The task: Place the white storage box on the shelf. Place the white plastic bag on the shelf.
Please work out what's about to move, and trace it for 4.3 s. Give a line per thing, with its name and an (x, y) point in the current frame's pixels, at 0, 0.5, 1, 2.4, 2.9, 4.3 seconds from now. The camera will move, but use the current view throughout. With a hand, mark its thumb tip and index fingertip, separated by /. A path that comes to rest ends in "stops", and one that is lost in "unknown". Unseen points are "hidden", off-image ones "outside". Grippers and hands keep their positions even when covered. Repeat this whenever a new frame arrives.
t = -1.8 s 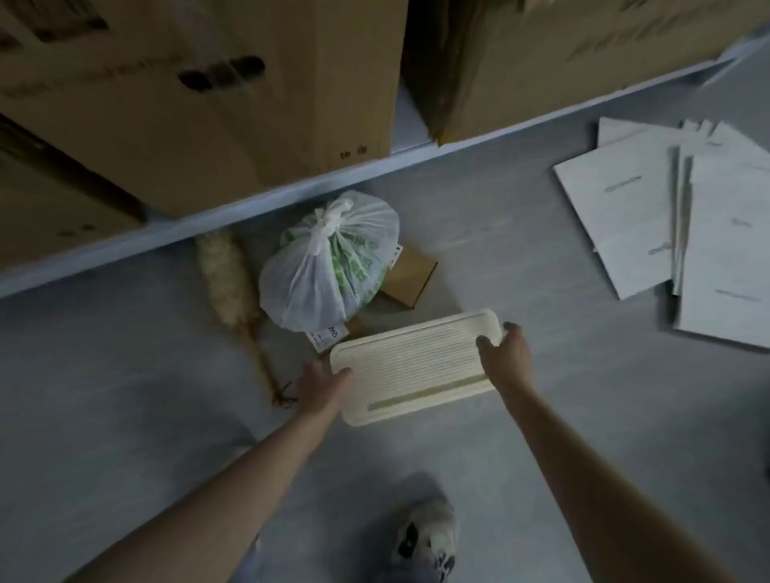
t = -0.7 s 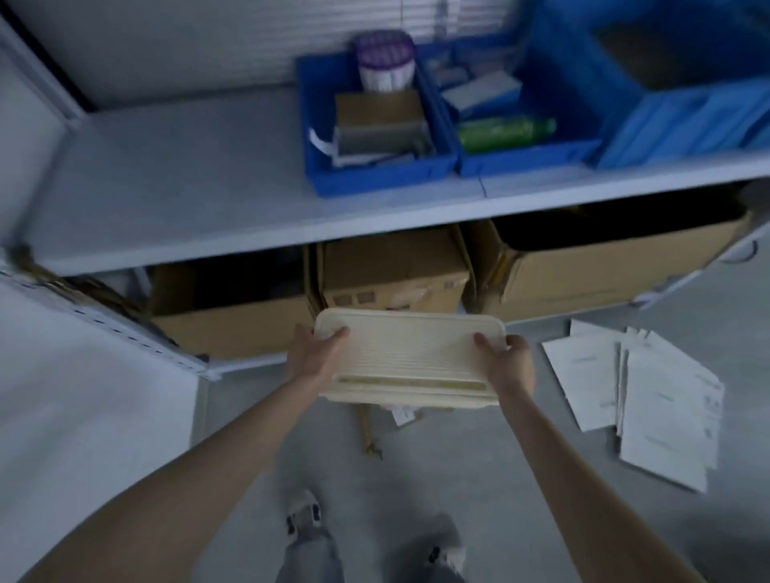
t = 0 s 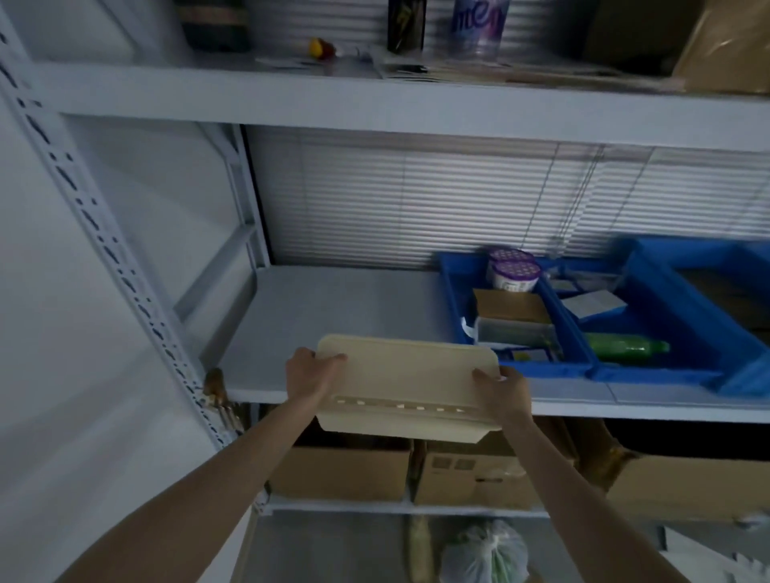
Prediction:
white lidded storage box: (409, 387) (382, 336) (397, 319) (394, 264) stops
white plastic bag with green print: (485, 554) (485, 554) (485, 554) (485, 554) (485, 554) outside
left hand: (343, 356)/(322, 364) (333, 328)/(325, 331) (367, 334)/(365, 318) (399, 296)/(398, 296) (422, 521)/(419, 529) (483, 521)/(491, 539)
right hand: (475, 372)/(489, 370) (435, 328)/(443, 322) (429, 331)/(435, 319) (438, 287)/(436, 292) (504, 557)/(501, 571) (528, 554)/(540, 558)

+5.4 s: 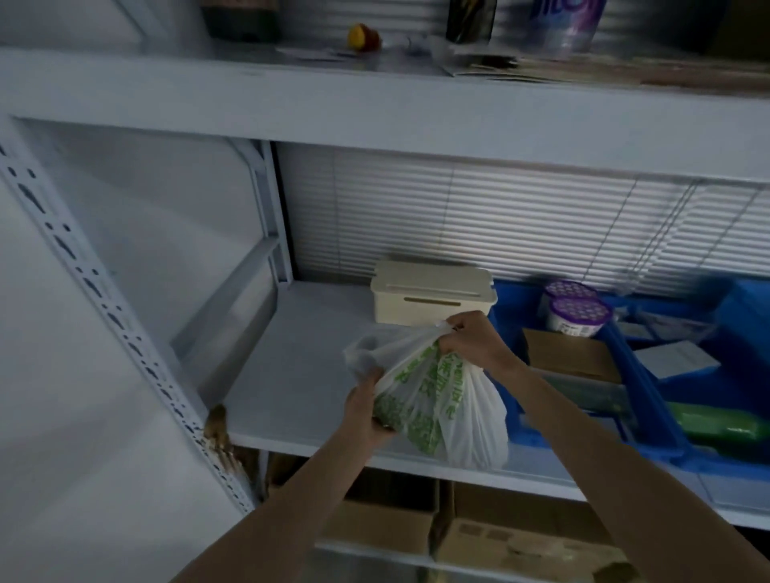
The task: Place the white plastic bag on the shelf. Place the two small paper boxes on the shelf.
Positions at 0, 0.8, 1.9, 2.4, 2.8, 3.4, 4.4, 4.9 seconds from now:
white plastic bag with green print: (436, 394) (427, 368) (430, 352) stops
small brown paper box with label: outside outside outside outside outside outside outside (429, 485)
small brown paper box with label: outside outside outside outside outside outside outside (435, 434)
left hand: (386, 364)/(397, 374) (404, 389)/(391, 350) (442, 578)/(446, 579) outside outside outside (497, 539)/(466, 521) (401, 417)/(392, 416)
right hand: (442, 350)/(453, 348) (439, 395)/(457, 343) outside outside outside outside outside (472, 419)/(470, 426)

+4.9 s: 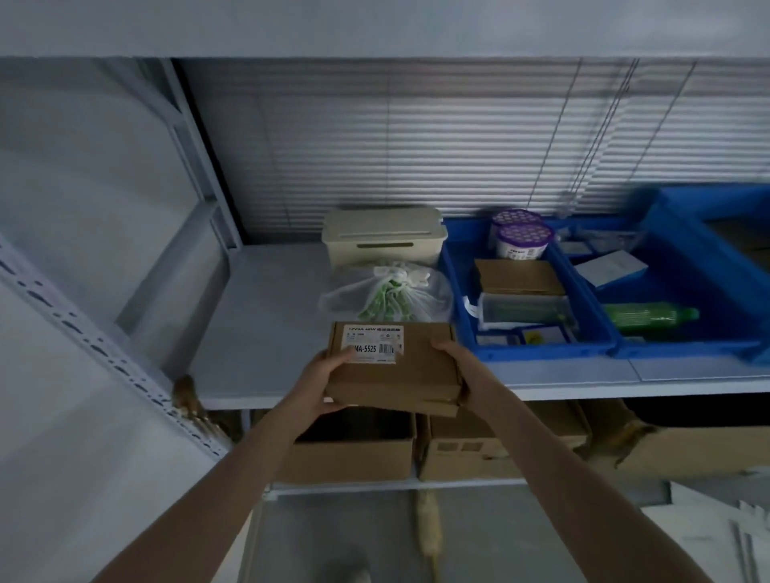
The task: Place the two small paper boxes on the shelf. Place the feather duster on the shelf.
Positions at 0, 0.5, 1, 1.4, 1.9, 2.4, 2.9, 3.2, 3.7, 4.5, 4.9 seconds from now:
small brown paper box with label: (395, 406) (394, 380) (403, 380) (408, 373) stops
small brown paper box with label: (393, 359) (391, 345) (402, 342) stops
feather duster: (430, 529) (430, 529) (430, 529) (430, 529) (430, 529) (417, 533) (390, 560) (344, 488) (288, 338) (295, 304) (297, 284)
left hand: (360, 350)/(354, 354) (362, 339)/(358, 344) (373, 341)/(371, 340) (350, 348)/(339, 352) (413, 580)/outside (409, 538)/(408, 544) (381, 534)/(383, 539) (372, 507)/(355, 489) (297, 346)/(279, 328) (301, 339)/(285, 322) (296, 329)/(295, 332)
right hand: (427, 341)/(429, 351) (430, 326)/(426, 335) (442, 332)/(448, 333) (450, 354)/(453, 340) outside (432, 575)/(433, 571) outside (398, 548)/(401, 564) (364, 337)/(359, 335) (358, 334)/(374, 317) (358, 334)/(373, 317)

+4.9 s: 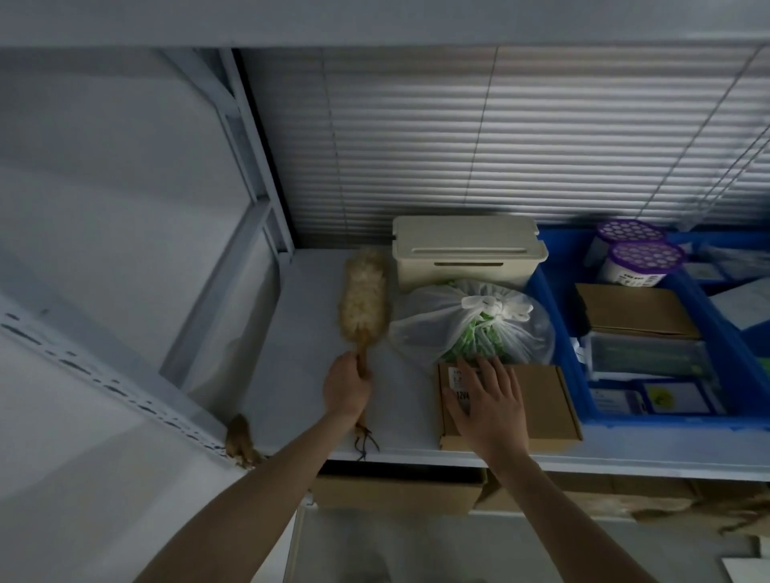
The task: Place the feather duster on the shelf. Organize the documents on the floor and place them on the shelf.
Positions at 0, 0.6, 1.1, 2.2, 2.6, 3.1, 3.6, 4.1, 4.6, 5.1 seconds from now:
stack of white PICO documents: (748, 567) (748, 567) (748, 567) (748, 567) (748, 567) outside outside outside outside outside
left hand: (366, 369)/(364, 371) (376, 385)/(368, 376) (378, 410)/(368, 397) outside outside outside outside outside outside outside
right hand: (449, 391)/(463, 365) (449, 389)/(462, 361) (450, 390)/(462, 362) outside outside outside outside outside outside outside

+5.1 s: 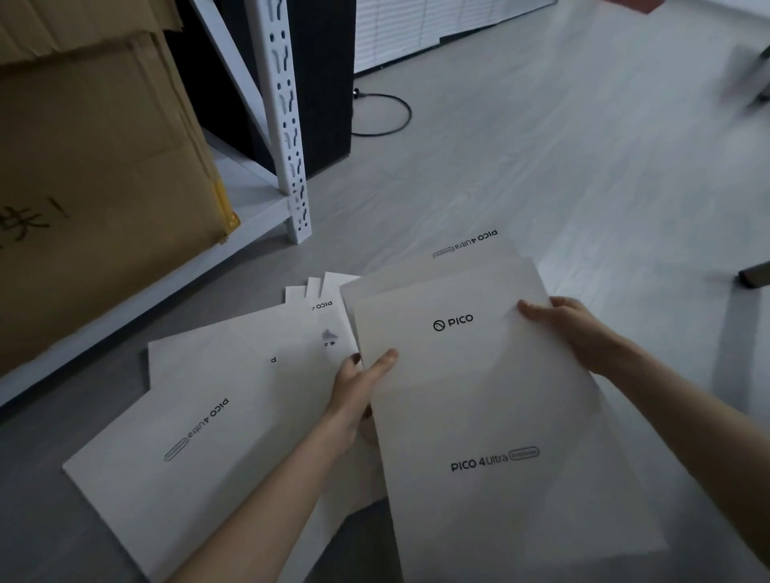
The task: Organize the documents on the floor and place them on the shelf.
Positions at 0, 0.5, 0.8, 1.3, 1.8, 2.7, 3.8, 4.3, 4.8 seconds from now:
stack of white PICO documents: (475, 403) (421, 403) (305, 438) (324, 433) (315, 441) (353, 407) (361, 254) (346, 315) (358, 297)
left hand: (397, 353)/(390, 354) (326, 370)/(325, 388) (175, 471)/(175, 494) (201, 437)/(190, 444) (230, 431)/(210, 444) (300, 370)/(265, 375) (278, 250)/(268, 213) (253, 273)/(233, 236) (216, 189)/(226, 185)
right hand: (519, 309)/(516, 320) (466, 316)/(468, 323) (313, 344)/(331, 352) (339, 370)/(374, 359) (352, 387)/(377, 380) (412, 353)/(435, 360) (447, 246)/(457, 225) (437, 278)/(437, 255) (469, 242)/(473, 232)

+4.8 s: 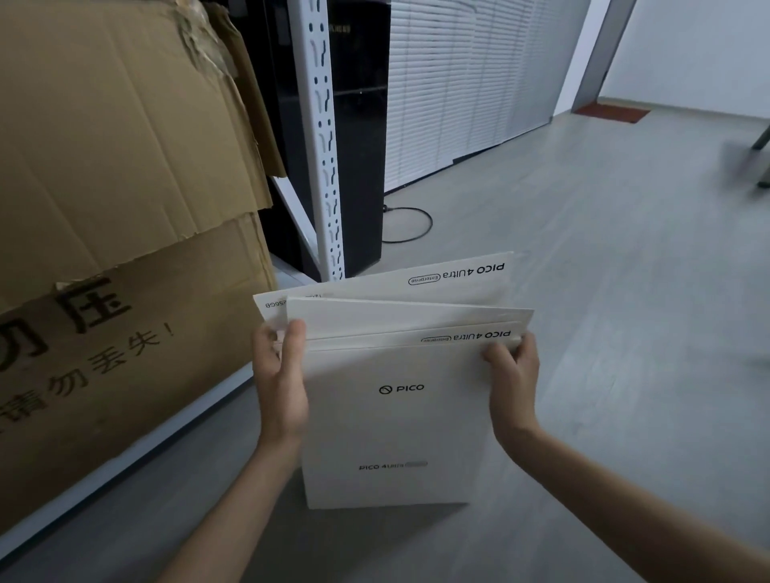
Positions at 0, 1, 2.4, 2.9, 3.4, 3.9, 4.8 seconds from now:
stack of white PICO documents: (395, 394) (396, 415) (333, 423) hidden hidden hidden hidden
left hand: (295, 322)/(299, 315) (372, 336)/(339, 327) (170, 346)/(171, 360) unknown
right hand: (488, 348)/(490, 339) (499, 311)/(495, 347) (462, 337)/(473, 387) unknown

